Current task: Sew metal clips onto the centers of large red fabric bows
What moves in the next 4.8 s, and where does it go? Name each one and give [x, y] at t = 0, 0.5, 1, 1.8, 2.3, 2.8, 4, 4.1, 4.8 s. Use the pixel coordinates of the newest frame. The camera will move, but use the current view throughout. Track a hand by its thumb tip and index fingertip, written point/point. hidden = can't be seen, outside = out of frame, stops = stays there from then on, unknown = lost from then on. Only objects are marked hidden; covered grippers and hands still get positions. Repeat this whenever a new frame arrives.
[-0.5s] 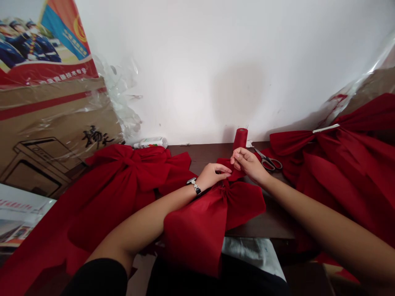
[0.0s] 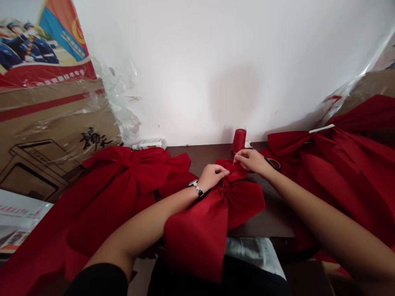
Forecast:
black-handled scissors: [270, 162] [266, 158] [263, 156] [257, 150] [253, 169] [245, 168] [242, 167] stops

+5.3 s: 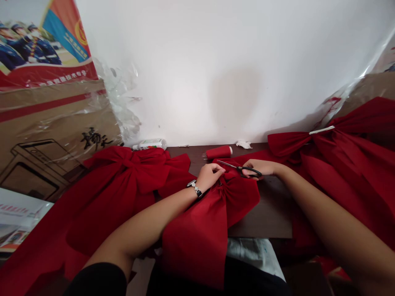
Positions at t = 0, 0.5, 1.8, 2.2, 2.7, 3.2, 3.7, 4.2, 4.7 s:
black-handled scissors: [242, 169] [243, 169] [252, 154] [252, 156] [252, 159] [253, 162] stops
right hand: [241, 173]/[249, 178] [242, 171]/[250, 177] [254, 161]/[258, 159] [237, 157]/[236, 159] [225, 157]/[224, 158] [223, 146]/[224, 146] [225, 144]/[226, 147] [227, 164]/[226, 162] [223, 167]/[224, 167]

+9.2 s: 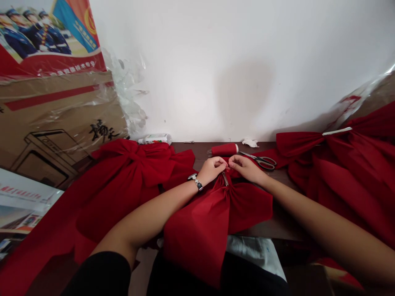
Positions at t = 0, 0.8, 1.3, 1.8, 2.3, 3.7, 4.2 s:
left hand: [226, 165]/[226, 167] [226, 165]/[226, 168] [225, 163]/[226, 166] [232, 168]/[228, 165] [229, 167]/[228, 168] [229, 165]/[227, 161] [227, 165]/[227, 157]

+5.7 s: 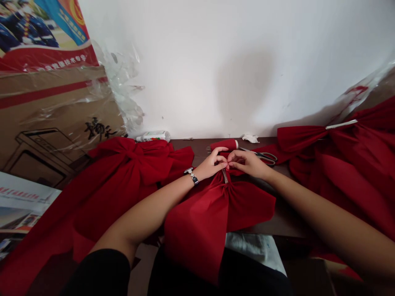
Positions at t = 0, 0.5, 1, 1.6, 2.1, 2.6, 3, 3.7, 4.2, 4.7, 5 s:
left hand: [228, 163]/[229, 152] [229, 165]/[229, 155] [229, 164]/[229, 158] [229, 165]/[228, 163] [229, 165]/[227, 164] [228, 165]/[224, 159] stops

